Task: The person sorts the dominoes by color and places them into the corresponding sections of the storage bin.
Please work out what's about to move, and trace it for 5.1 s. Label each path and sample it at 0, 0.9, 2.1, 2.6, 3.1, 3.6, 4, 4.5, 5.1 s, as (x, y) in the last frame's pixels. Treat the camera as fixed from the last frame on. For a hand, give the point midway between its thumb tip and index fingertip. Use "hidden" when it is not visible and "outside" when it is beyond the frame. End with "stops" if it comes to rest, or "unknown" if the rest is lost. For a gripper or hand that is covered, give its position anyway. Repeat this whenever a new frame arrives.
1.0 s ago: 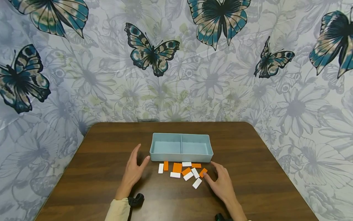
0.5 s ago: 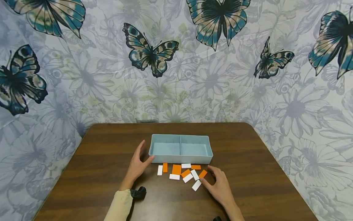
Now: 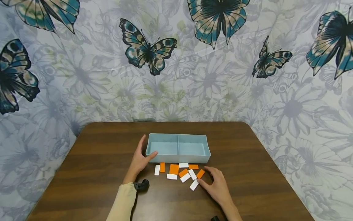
orange domino: (201, 174) (201, 174) (200, 172) (199, 171) (199, 171) (200, 172) (198, 170) (196, 165) (188, 158)
right hand: (201, 175) (201, 176) (200, 173) (200, 174) (200, 173) (200, 172) (198, 172) (197, 167) (188, 160)

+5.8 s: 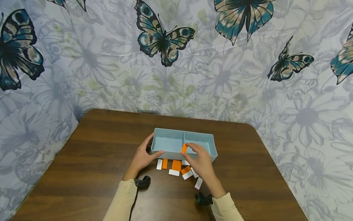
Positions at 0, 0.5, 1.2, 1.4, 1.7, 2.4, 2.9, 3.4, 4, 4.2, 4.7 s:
orange domino: (184, 149) (178, 145) (172, 142) (170, 141) (168, 141) (163, 141) (160, 142) (159, 145) (157, 146) stops
right hand: (184, 150) (177, 146) (171, 143) (169, 142) (167, 141) (161, 141) (158, 142) (157, 145) (155, 146) stops

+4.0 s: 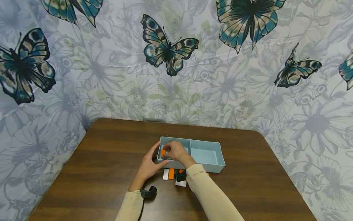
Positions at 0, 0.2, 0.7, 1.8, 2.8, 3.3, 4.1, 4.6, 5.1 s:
right hand: (161, 154) (161, 154) (160, 154) (163, 151) (174, 152) (183, 157) (200, 165) (201, 171) (195, 179)

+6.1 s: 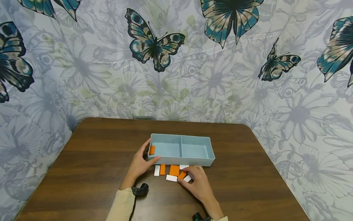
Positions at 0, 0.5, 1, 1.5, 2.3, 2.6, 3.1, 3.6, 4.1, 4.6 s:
orange domino: (182, 176) (182, 176) (182, 176) (182, 176) (183, 173) (182, 169) (179, 163) (177, 158) (176, 155) (173, 152)
right hand: (180, 177) (180, 179) (180, 178) (180, 178) (181, 176) (180, 172) (178, 166) (176, 161) (174, 157) (171, 153)

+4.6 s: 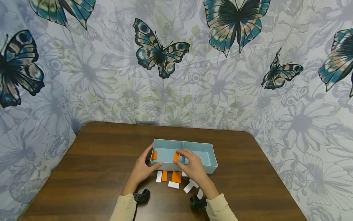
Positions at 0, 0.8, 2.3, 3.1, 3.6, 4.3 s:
orange domino: (176, 157) (171, 152) (163, 153) (161, 156) stops
right hand: (174, 158) (170, 153) (161, 154) (158, 157) stops

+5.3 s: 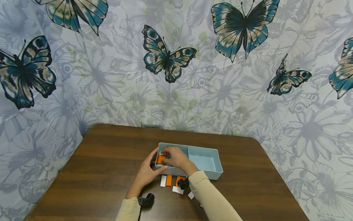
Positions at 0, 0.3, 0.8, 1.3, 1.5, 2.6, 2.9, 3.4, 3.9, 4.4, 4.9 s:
right hand: (160, 159) (160, 156) (162, 156) (167, 160) (167, 162) (168, 178) (168, 180) (168, 183) stops

